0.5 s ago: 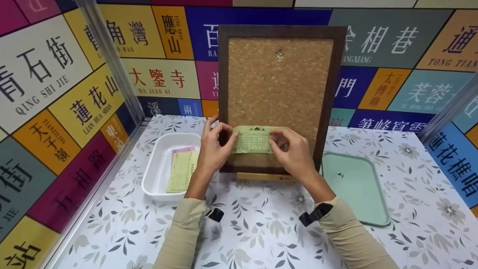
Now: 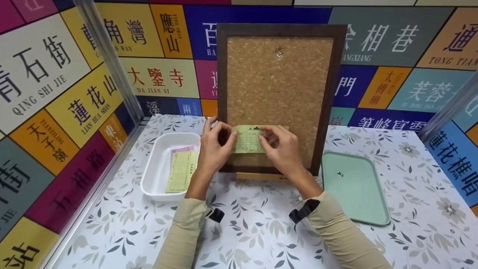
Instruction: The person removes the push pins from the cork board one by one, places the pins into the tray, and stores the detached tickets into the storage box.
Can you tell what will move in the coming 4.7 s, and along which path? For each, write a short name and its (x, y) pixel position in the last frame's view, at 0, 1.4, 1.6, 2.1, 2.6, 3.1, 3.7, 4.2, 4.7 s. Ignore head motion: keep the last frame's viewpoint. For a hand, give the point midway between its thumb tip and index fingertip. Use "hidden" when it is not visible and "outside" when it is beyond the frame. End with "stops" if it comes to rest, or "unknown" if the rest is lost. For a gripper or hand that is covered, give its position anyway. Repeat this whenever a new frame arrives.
light green paper ticket: (255, 139) (255, 139) (255, 139) (254, 140) (258, 140) (253, 138) (244, 133) (237, 130) (223, 136)
small metal push pin: (256, 128) (255, 129) (255, 130) (259, 130) (276, 139) (307, 143) (342, 149) (340, 148) (335, 150)
left hand: (239, 129) (240, 129) (239, 129) (239, 130) (239, 130) (232, 127) (223, 125) (216, 122) (204, 118)
right hand: (264, 129) (261, 126) (260, 127) (265, 127) (282, 137) (312, 141) (345, 146) (345, 145) (340, 147)

